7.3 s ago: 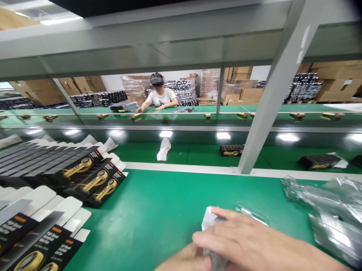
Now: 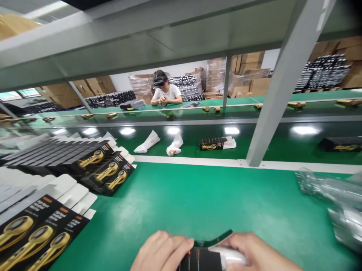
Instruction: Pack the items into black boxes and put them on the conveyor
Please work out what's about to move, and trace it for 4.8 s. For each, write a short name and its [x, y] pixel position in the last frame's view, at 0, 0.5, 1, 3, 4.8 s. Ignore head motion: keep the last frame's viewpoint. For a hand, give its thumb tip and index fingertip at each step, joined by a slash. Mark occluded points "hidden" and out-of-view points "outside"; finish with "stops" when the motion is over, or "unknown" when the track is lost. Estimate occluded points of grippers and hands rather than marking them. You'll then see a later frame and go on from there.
white wrapped item: [232, 259] [185, 182] [172, 161] [230, 133] [230, 133]
clear plastic tray: [226, 254] [187, 194] [171, 168] hidden hidden
black product box: [199, 260] [162, 191] [151, 171] [212, 135] [212, 135]
white wrapped item: [175, 145] [175, 145] [183, 141] hidden [202, 192]
clear plastic tray: hidden hidden hidden [259, 188] [241, 202]
right hand: [227, 266]/[218, 257] [216, 175]/[208, 171] [179, 152]/[180, 150] [259, 197]/[254, 189] [250, 211]/[251, 216]

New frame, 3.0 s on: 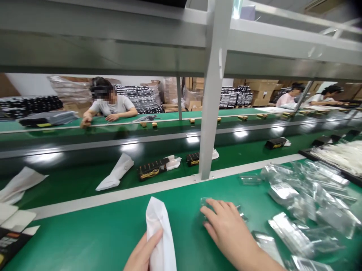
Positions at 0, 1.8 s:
clear plastic tray: [210, 209] [197, 232]
right hand: [211, 220]/[206, 212] [205, 241]/[207, 245]

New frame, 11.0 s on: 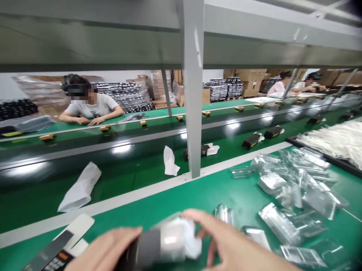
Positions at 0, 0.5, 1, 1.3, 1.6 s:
white wrapped item: [181, 238] [160, 156] [168, 157] stops
black product box: hidden [138, 161] [146, 161] stops
white wrapped item: [170, 162] [170, 162] [166, 175] [163, 186] [158, 228]
clear plastic tray: [241, 173] [228, 173] [229, 179] [227, 183] [228, 188]
right hand: [202, 262]/[190, 217] [231, 183]/[235, 184] [244, 186]/[240, 193] [236, 191]/[237, 194] [237, 193]/[238, 199]

